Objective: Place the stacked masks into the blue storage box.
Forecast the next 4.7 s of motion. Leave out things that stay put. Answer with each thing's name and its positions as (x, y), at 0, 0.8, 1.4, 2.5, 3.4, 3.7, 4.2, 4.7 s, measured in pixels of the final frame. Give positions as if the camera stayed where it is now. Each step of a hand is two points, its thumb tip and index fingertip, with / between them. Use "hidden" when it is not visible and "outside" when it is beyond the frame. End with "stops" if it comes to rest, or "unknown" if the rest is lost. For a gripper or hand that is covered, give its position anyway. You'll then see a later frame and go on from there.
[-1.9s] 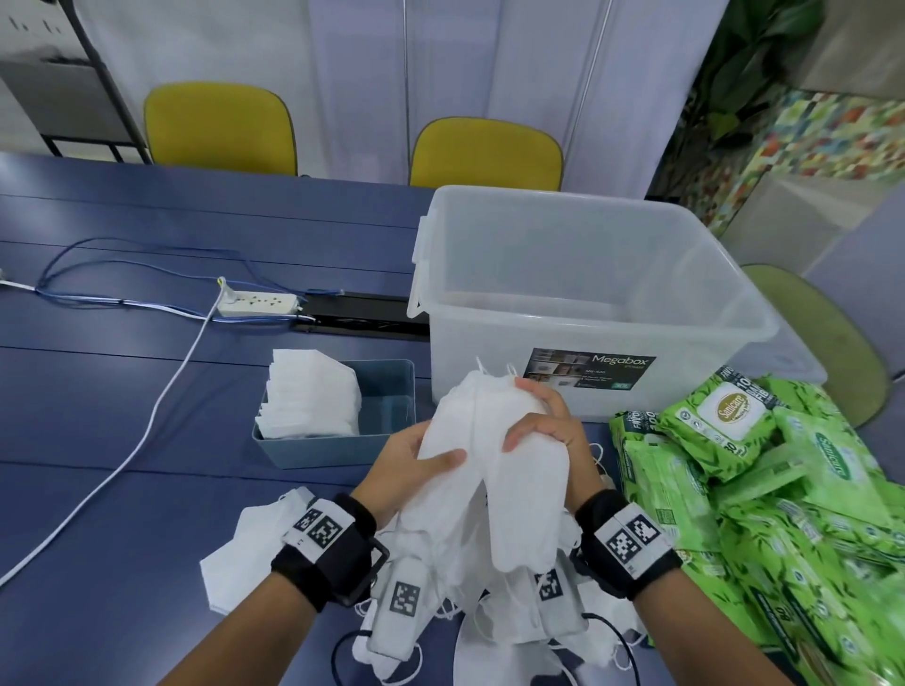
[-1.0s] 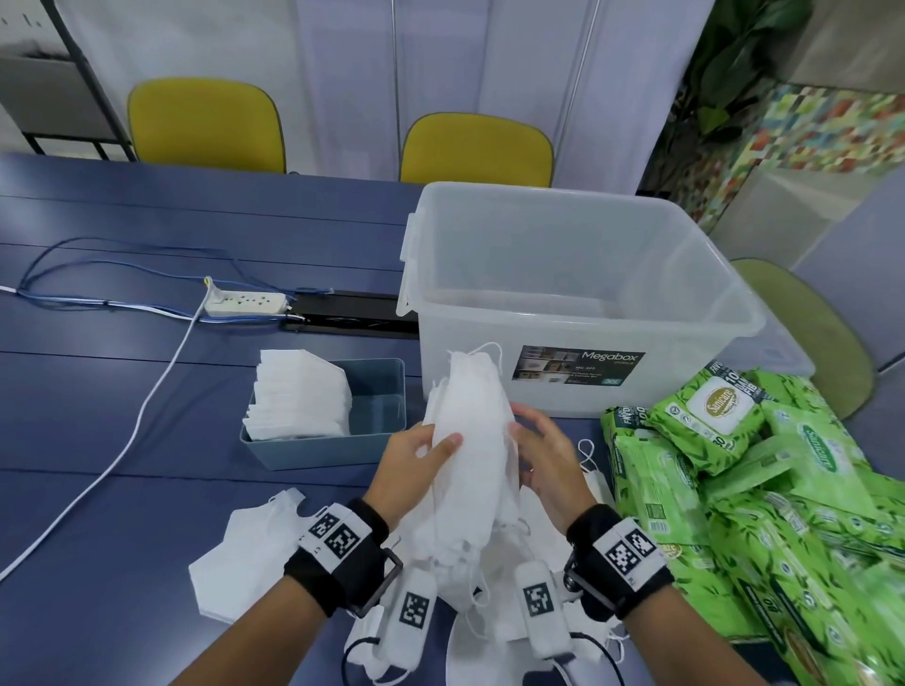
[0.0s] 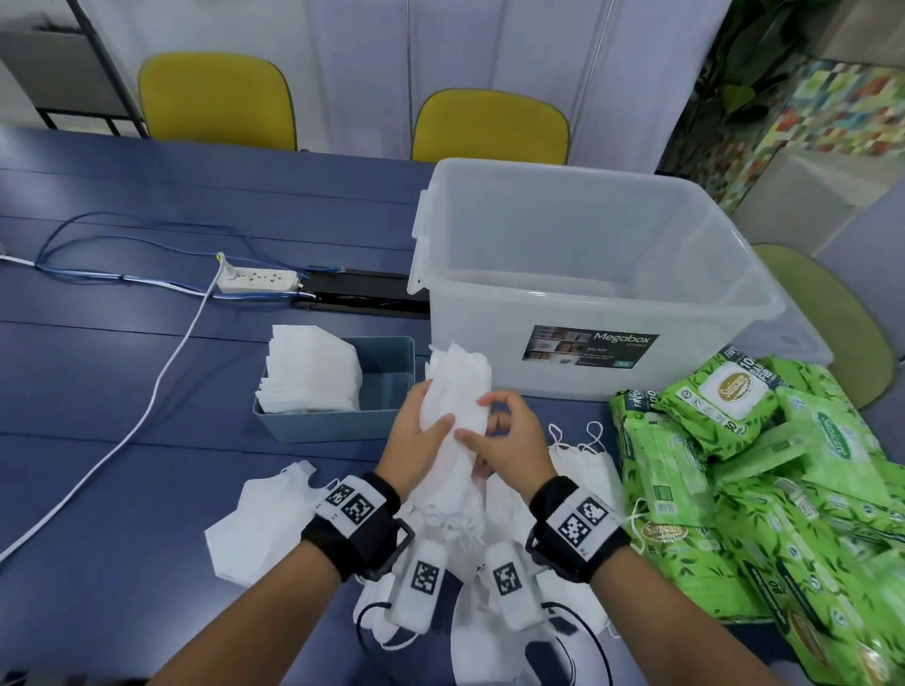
stack of long white masks: (452, 436) (355, 415) (348, 414) (498, 413) (462, 412) (454, 414) (451, 424) (450, 424)
small bundle of long white masks: hidden (400, 564) (439, 446) (560, 406) hidden hidden hidden hidden
bunch of loose white masks: (583, 488) (583, 488) (583, 488) hidden (551, 527) (538, 534) (539, 510) (592, 400)
left hand: (450, 414)/(446, 383) (341, 395)/(353, 375) (336, 392)/(348, 373) (507, 389)/(526, 393) (460, 383)/(463, 375) (453, 384)/(457, 375) (451, 396)/(455, 387) (449, 391)/(453, 379)
right hand: (458, 429)/(480, 406) (418, 571)/(375, 498) (447, 463)/(452, 442) (565, 383)/(563, 396) (548, 516)/(573, 471) (527, 546)/(556, 469) (545, 506)/(556, 463) (600, 394)/(617, 376)

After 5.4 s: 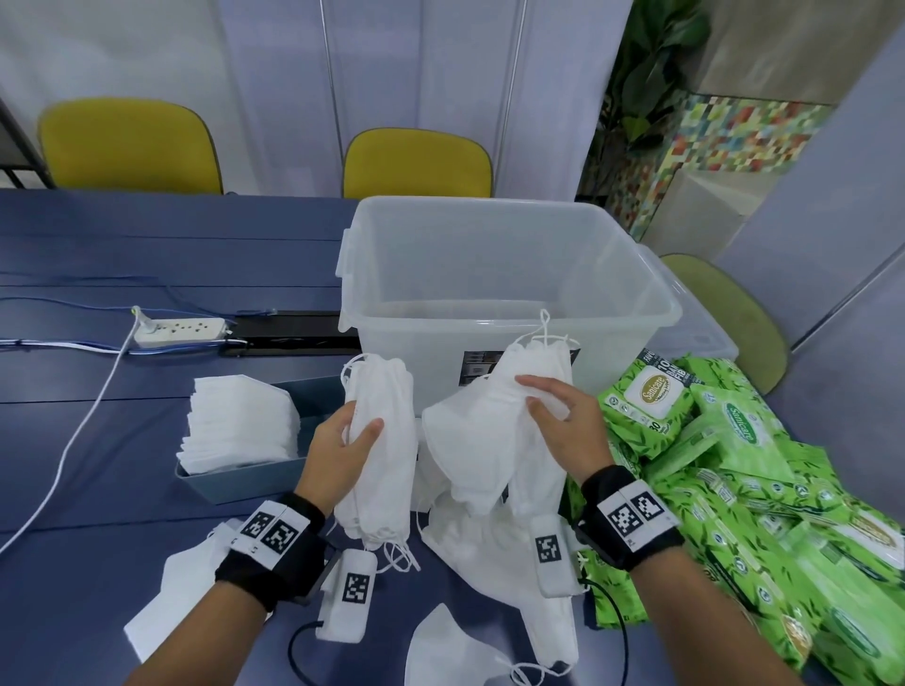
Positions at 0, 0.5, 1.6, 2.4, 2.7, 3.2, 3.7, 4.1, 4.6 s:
stack of long white masks: (379, 450) (410, 480) (440, 460) (415, 467) (427, 459) (401, 457) (394, 466) (396, 483) (426, 459)
bunch of loose white masks: (512, 421) (500, 404) (489, 430) (475, 416) (436, 449) hidden hidden hidden hidden
long white mask: hidden hidden hidden hidden hidden (527, 551) (515, 548) (494, 455) (431, 438)
left hand: (378, 417)/(381, 403) (406, 442)/(406, 426) (416, 413)/(434, 407) (408, 439)/(413, 417) (408, 403)/(423, 400) (412, 433)/(363, 377) (396, 437)/(382, 398) (400, 456)/(408, 456) (441, 426)/(435, 444)
right hand: (528, 400)/(516, 380) (509, 405)/(530, 337) (471, 409)/(482, 408) (469, 431)/(471, 418) (446, 454)/(421, 460) (508, 502)/(497, 475) (493, 583)/(504, 542) (513, 470)/(527, 472) (418, 487)/(430, 473)

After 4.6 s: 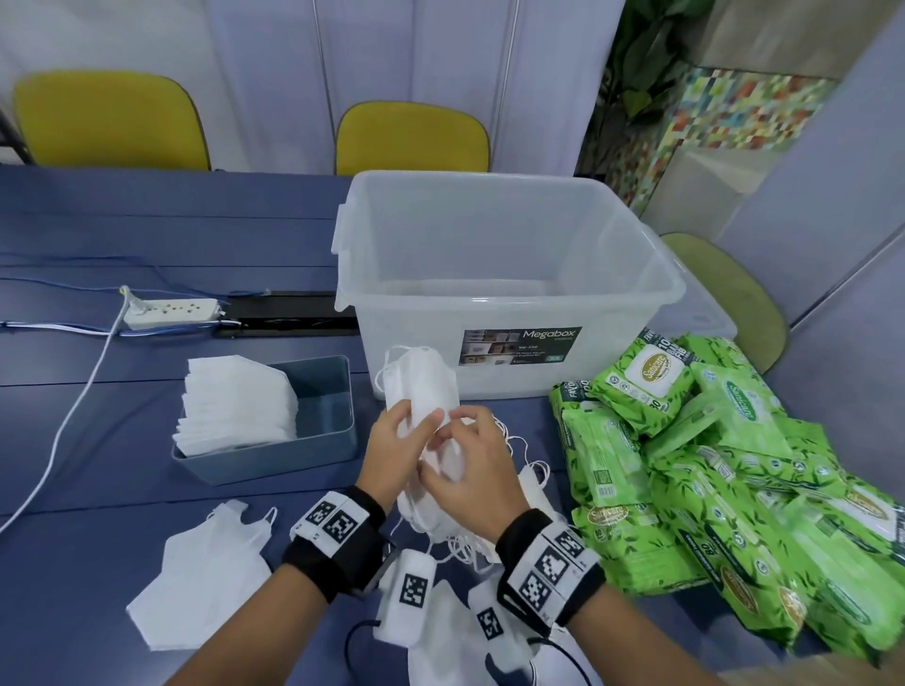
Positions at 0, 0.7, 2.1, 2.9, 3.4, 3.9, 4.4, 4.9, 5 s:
stack of long white masks: (427, 438) (402, 436) (418, 449) (430, 439) (430, 454) (503, 415) (569, 433) (561, 441) (554, 441)
long white mask: hidden (533, 552) (557, 420) (444, 420) hidden hidden hidden hidden hidden
white folded mask with cutout: (447, 636) (447, 636) (447, 636) (447, 636) (447, 636) (447, 636) (469, 662) (291, 553) (291, 553)
small white folded mask: hidden hidden hidden hidden (380, 458) (380, 458) (380, 458) (396, 459) (399, 459)
left hand: (442, 405)/(436, 423) (413, 409)/(373, 365) (440, 448)/(434, 433) (437, 406)/(441, 416) (431, 448)/(390, 385) (423, 530)/(417, 485) (447, 661)/(487, 610) (394, 504)/(397, 464) (407, 510)/(412, 467)
right hand: (420, 466)/(432, 452) (545, 563)/(553, 529) (582, 466)/(577, 393) (454, 442)/(460, 416) (431, 463)/(423, 417) (488, 434)/(501, 398) (555, 450)/(571, 419) (546, 456)/(563, 425) (541, 455)/(559, 425)

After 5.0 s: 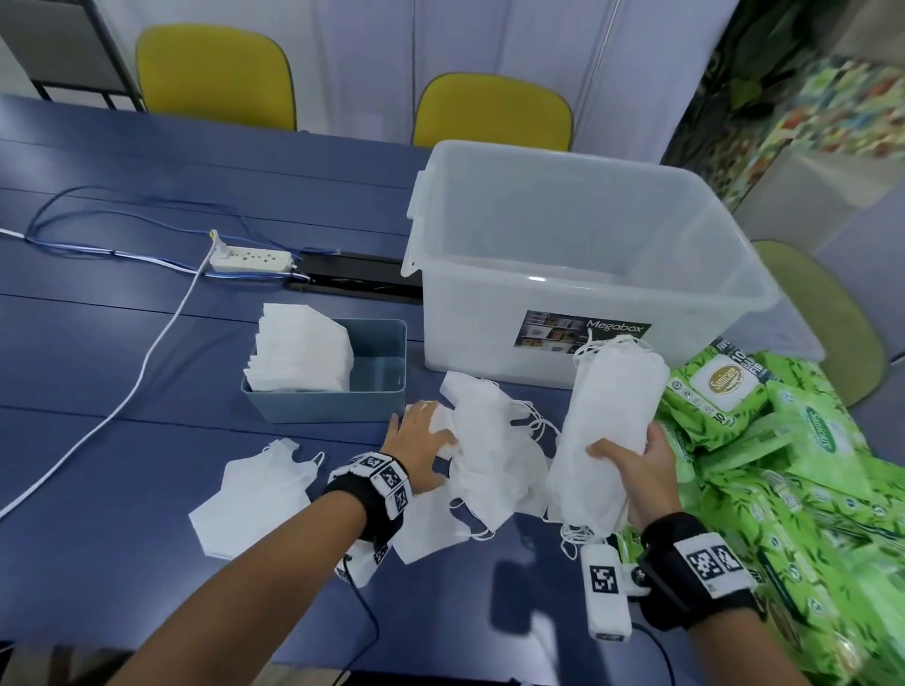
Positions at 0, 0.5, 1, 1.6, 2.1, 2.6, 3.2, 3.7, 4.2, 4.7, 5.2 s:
stack of long white masks: (605, 436) (615, 442) (600, 434) (495, 364) (495, 371) (465, 361) (342, 319) (335, 301) (307, 355) (302, 367) (297, 371)
small white folded mask: (443, 429) (456, 488) (372, 449) stops
left hand: (445, 478)/(454, 438) (439, 480)/(463, 474) (441, 467)/(441, 424) (490, 404)/(491, 340) (484, 388)/(503, 352) (461, 396)/(445, 344) (284, 421)/(309, 392) (288, 425)/(305, 391) (281, 422)/(306, 383) (279, 384)/(255, 348) (273, 383)/(269, 352)
right hand: (589, 447)/(613, 420) (600, 450)/(621, 424) (583, 441)/(601, 415) (468, 415)/(478, 371) (478, 395)/(491, 362) (455, 404)/(468, 363) (338, 335)/(350, 290) (335, 323)/(347, 283) (338, 381)/(325, 347) (333, 386)/(310, 355) (338, 388)/(311, 353)

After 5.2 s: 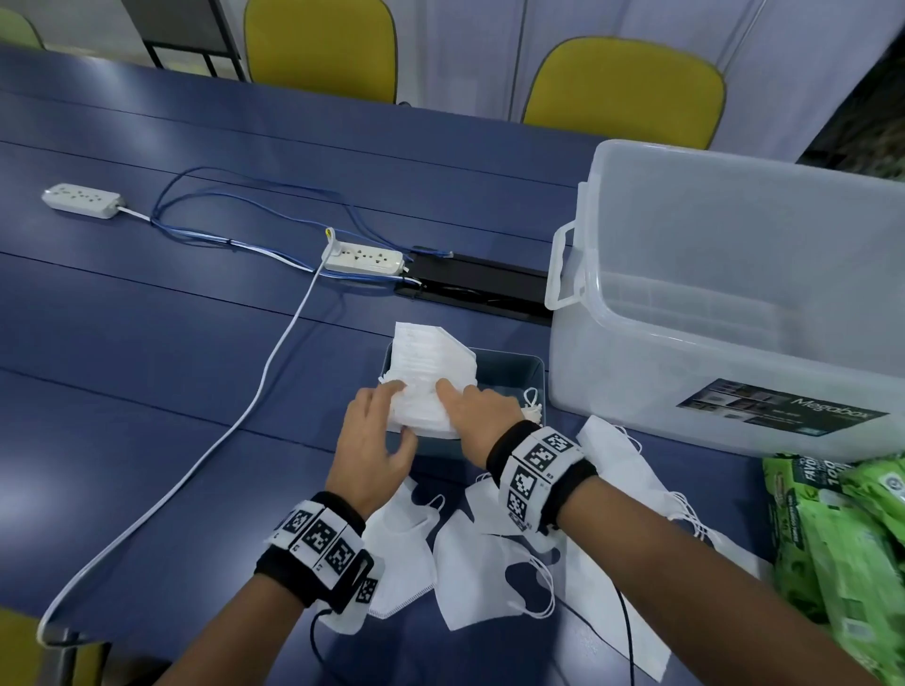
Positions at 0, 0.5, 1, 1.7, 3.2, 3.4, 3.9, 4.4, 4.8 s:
stack of long white masks: (431, 416) (432, 420) (449, 423) (450, 430) (458, 429) stops
small white folded mask: (489, 505) (489, 505) (489, 505) (489, 505) (489, 505) (489, 505) (489, 505) (541, 511) (599, 538)
white KN95 mask: (617, 608) (617, 608) (617, 608) (617, 608) (617, 608) (617, 608) (641, 591) (648, 579) (665, 586)
left hand: (409, 432)/(404, 394) (391, 428)/(391, 410) (388, 422)/(391, 428) (377, 410)/(392, 414) (480, 578)/(509, 553) (542, 564)/(564, 532) (604, 577)/(613, 523) (553, 531)/(551, 493) (624, 528)/(622, 478)
right hand: (472, 437)/(443, 392) (491, 441)/(455, 410) (491, 423)/(472, 409) (475, 417)/(464, 419) (625, 530)/(607, 508) (648, 585)/(656, 542) (633, 614)/(650, 557) (651, 596)/(663, 566) (687, 571)/(684, 544)

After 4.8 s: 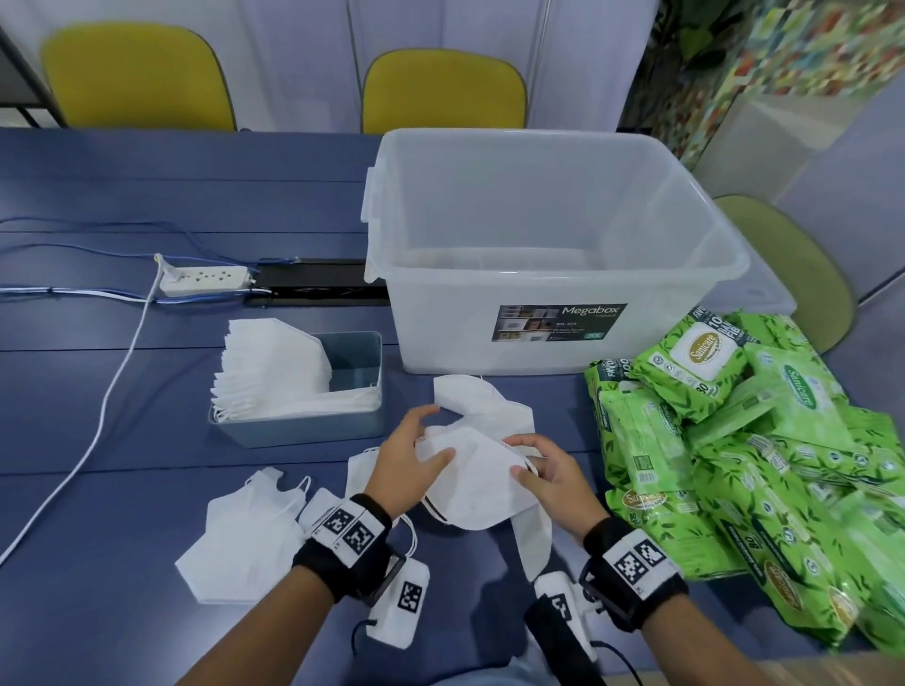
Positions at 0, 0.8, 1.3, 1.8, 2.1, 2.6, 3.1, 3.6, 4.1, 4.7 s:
small white folded mask: (441, 467) (394, 492) (395, 481) stops
white KN95 mask: (478, 481) (401, 448) (314, 361) (280, 267) (270, 264) (281, 293) (260, 314) (251, 321) (254, 332) (248, 328)
left hand: (452, 449)/(443, 408) (377, 417)/(369, 428) (344, 413)/(351, 423) (238, 312)/(247, 304) (293, 349)/(263, 296) (287, 349)/(259, 339) (282, 347)/(260, 344) (285, 349)/(259, 338) (282, 352)/(262, 337) (286, 347)/(254, 316)
right hand: (511, 470)/(504, 448) (449, 441)/(412, 419) (354, 355)/(376, 354) (321, 273)/(317, 266) (320, 278)/(323, 288) (325, 304)/(324, 306) (310, 314)/(308, 317) (288, 324)/(291, 331) (292, 339)/(289, 341) (281, 331)/(271, 338)

